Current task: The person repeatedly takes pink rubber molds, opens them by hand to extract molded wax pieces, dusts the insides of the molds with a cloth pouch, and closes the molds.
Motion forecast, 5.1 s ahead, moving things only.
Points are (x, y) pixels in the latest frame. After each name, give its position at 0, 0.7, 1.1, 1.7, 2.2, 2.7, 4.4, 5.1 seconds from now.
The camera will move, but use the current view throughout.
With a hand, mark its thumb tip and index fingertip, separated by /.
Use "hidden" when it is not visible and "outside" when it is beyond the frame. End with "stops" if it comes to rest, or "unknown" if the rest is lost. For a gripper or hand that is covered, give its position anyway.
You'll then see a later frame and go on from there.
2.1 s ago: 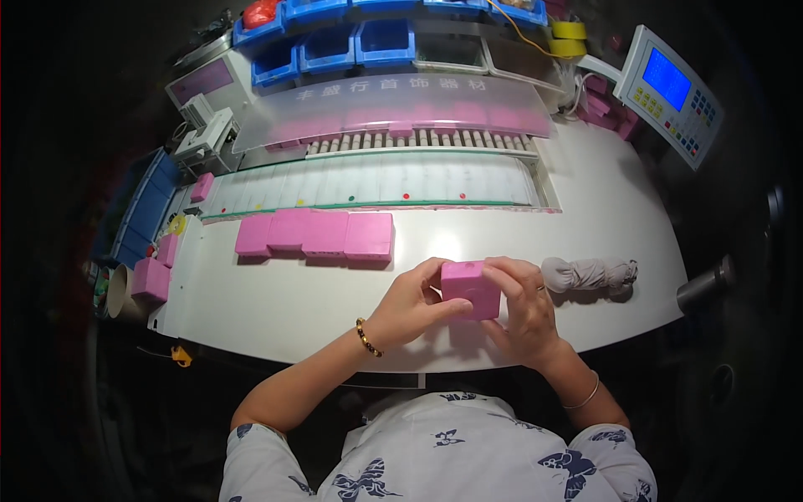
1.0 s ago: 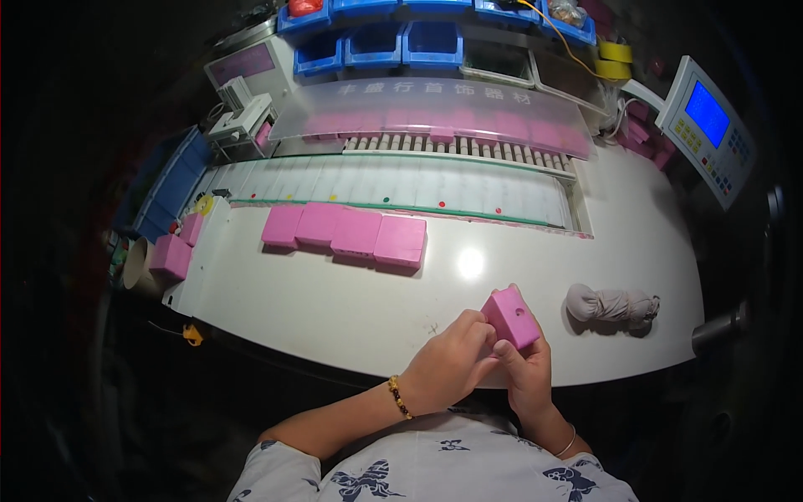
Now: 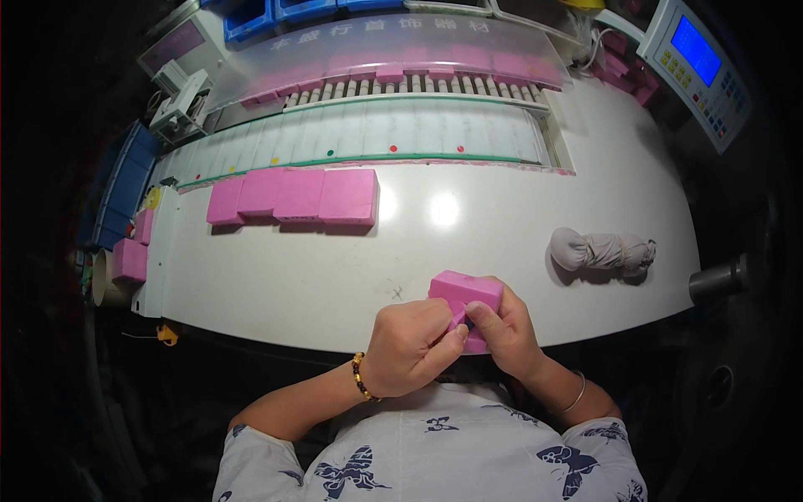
pink rubber mold block: (465, 305) (537, 272) (474, 280) (452, 290) (447, 288) (444, 276) (448, 285) (452, 282)
pink mold plug with blue tip: (454, 314) (340, 273) (308, 252) stops
pink and blue ring-shaped mold insert: hidden hidden hidden hidden hidden (435, 271) (500, 225) (494, 216)
left hand: (459, 328)/(440, 339) (334, 268)/(337, 293) (373, 286)/(368, 247) (434, 314)/(439, 274) (426, 262)/(444, 257) (417, 244)/(430, 231) (443, 348)/(451, 234) (440, 337)/(456, 232)
right hand: (469, 304)/(461, 293) (566, 263)/(523, 234) (480, 305)/(477, 256) (476, 309)/(464, 289) (465, 303)/(478, 308) (470, 304)/(471, 300) (503, 226)/(505, 206) (592, 263)/(565, 223)

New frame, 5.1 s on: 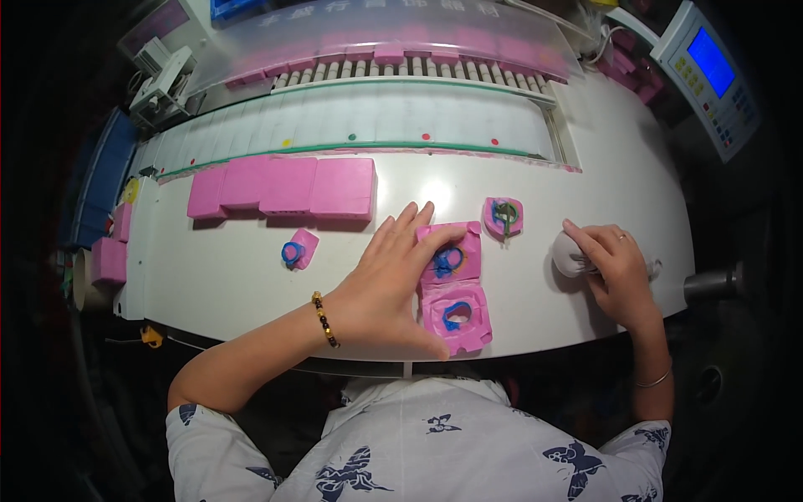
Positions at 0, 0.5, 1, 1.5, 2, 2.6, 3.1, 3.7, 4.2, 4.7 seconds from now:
pink and blue ring-shaped mold insert: (503, 217) (503, 217) (503, 217) (501, 219) (482, 177) (467, 191) (462, 204) (458, 207) (450, 196) (440, 215)
green wax ring: (504, 216) (504, 216) (504, 216) (504, 218) (479, 188) (465, 197) (478, 183) (467, 196) (472, 194) (518, 171)
grey cloth powder pouch: (596, 257) (526, 267) (613, 283) (621, 196) stops
left hand: (440, 342)/(458, 232) (440, 341)/(449, 223) (448, 343)/(462, 260) (435, 324)/(456, 313) (462, 182)/(466, 161) (454, 192)/(459, 180) (414, 150)/(439, 161) (449, 183)/(446, 165) (447, 180)/(444, 161) (457, 189)/(461, 189)
right hand: (594, 266)/(571, 224) (481, 286)/(450, 247) (551, 274)/(530, 239) (495, 241)/(495, 196) (477, 204)/(479, 150) (470, 202)/(477, 181) (496, 172)/(494, 161) (480, 197)/(484, 179) (486, 196)/(482, 182) (518, 159)/(507, 152)

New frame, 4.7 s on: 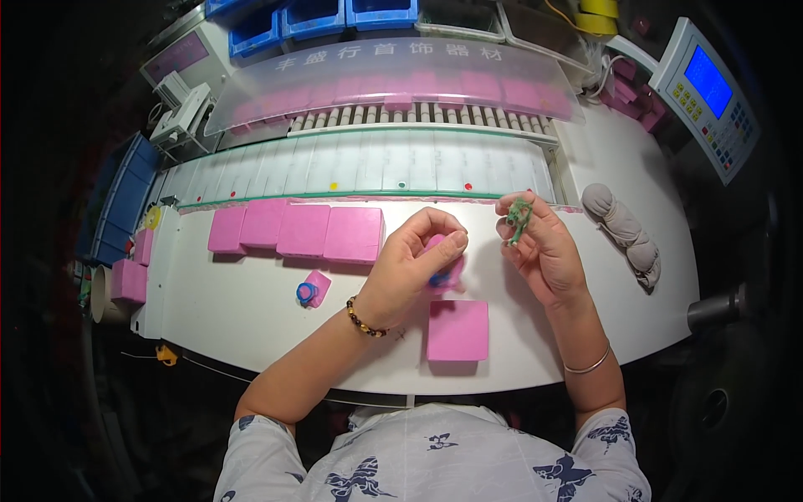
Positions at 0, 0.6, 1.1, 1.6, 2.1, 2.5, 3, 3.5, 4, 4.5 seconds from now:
pink and blue ring-shaped mold insert: (443, 262) (427, 257) (438, 265) (438, 278) (387, 279) (126, 181) (348, 238) (490, 300) (497, 297) (517, 286)
green wax ring: (517, 220) (469, 212) (485, 225) (500, 219) (436, 222) hidden hidden hidden hidden hidden
left hand: (460, 237)/(464, 238) (457, 241)/(460, 243) (463, 251)/(464, 242) (470, 254)/(468, 262) (414, 232)/(427, 233) (121, 148)/(128, 164) (336, 202)/(347, 191) (480, 285)/(478, 261) (471, 280)/(495, 267) (516, 285)/(530, 256)
right hand: (518, 207)/(508, 201) (495, 221)/(488, 213) (492, 230)/(488, 226) (505, 225)/(500, 218) (490, 226)/(485, 208) (490, 223)/(485, 212) (499, 249)/(491, 238) (505, 298)/(510, 285) (511, 305)/(518, 295) (517, 304)/(526, 300)

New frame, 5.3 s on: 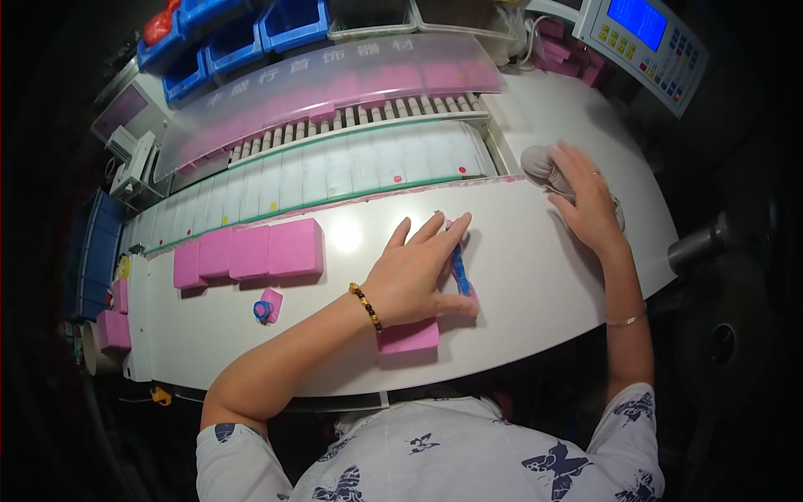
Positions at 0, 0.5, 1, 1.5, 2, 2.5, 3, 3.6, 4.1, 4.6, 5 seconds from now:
pink rubber mold block: (410, 335) (410, 335) (410, 335) (410, 335) (410, 335) (410, 335) (410, 335) (410, 335) (410, 335) (405, 306) (398, 289)
pink mold plug with blue tip: (267, 307) (267, 307) (267, 307) (267, 307) (306, 293) (450, 296) (479, 246) (496, 228) (483, 233) (477, 265) (465, 302)
pink and blue ring-shaped mold insert: (460, 270) (456, 267) (469, 242) (481, 216) stops
grey cloth powder pouch: (567, 183) (544, 237) (501, 263) (523, 262) (523, 272) stops
left hand: (474, 315)/(463, 216) (469, 314)/(461, 220) (469, 303)/(459, 212) (407, 268)/(403, 249) (309, 306)/(297, 287) (434, 310)/(437, 294) (391, 304)/(379, 269) (364, 314)/(356, 288) (355, 318)/(349, 293) (404, 326)/(400, 286) (342, 269)/(395, 277)
right hand: (563, 189)/(558, 155) (533, 256)/(522, 220) (489, 284)/(466, 257) (525, 265)/(496, 233) (453, 281)/(445, 246) (445, 312)/(433, 271) (479, 248)/(476, 237) (504, 244)/(501, 237) (499, 239)/(489, 225) (476, 272)/(474, 255) (467, 312)/(469, 289)

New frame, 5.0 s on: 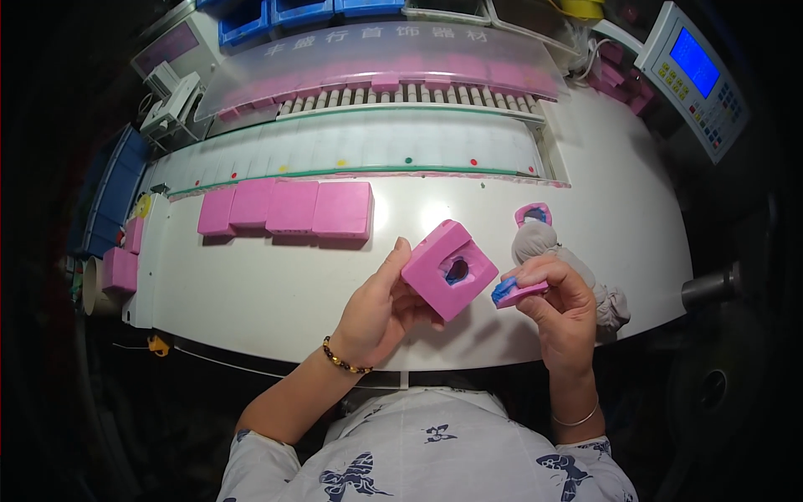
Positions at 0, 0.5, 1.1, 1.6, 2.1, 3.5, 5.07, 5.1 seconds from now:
pink rubber mold block: (449, 270) (453, 284) (450, 299) (450, 295) (449, 305) (433, 261) (433, 319) (433, 319)
pink mold plug with blue tip: (517, 292) (477, 302) (463, 319) (462, 310) (457, 320) hidden (427, 300) (429, 301)
left hand: (397, 240)/(445, 258) (424, 266)/(450, 289) (417, 269)/(447, 292) (417, 252)/(443, 288) (432, 252)/(443, 280) (429, 273)/(427, 252) (402, 272)/(428, 274) (402, 273)/(429, 275)
right hand: (515, 303)/(523, 280) (484, 310)/(483, 292) (463, 333)/(483, 289) (459, 314)/(481, 282) (464, 315)/(486, 288) (437, 315)/(447, 272) (451, 298)/(451, 278) (451, 299)/(452, 279)

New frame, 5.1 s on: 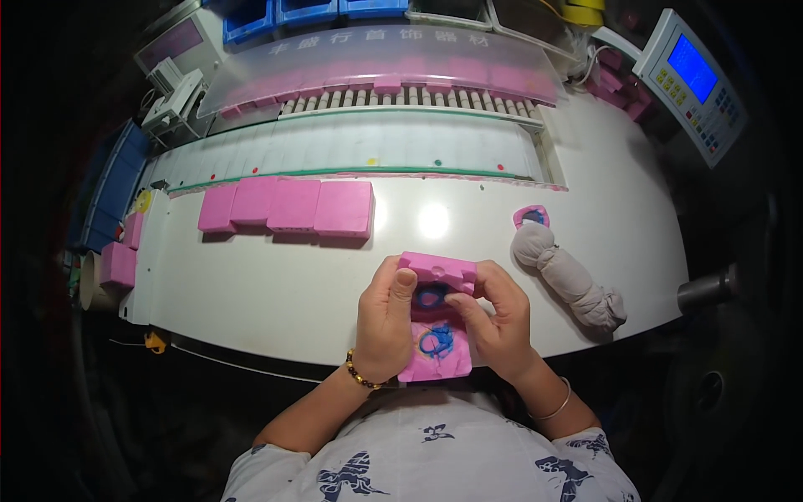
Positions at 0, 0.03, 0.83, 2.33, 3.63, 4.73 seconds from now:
pink rubber mold block: (435, 315) (435, 316) (406, 301) (437, 313) (478, 296) (465, 314)
pink mold plug with blue tip: (429, 297) (430, 298) (399, 276) hidden hidden hidden
pink and blue ring-shaped mold insert: (531, 217) (531, 217) (526, 214) (435, 295) (477, 301) (462, 309)
left hand: (405, 269)/(430, 272) (406, 269)/(431, 272) (367, 241)/(406, 247) (398, 251)/(431, 263) (469, 301)/(462, 274) (448, 305)/(453, 277)
right hand: (452, 295)/(453, 277) (453, 297)/(453, 277) (552, 230)/(536, 220) (453, 298)/(466, 288) (479, 274)/(487, 272) (468, 303)/(479, 286)

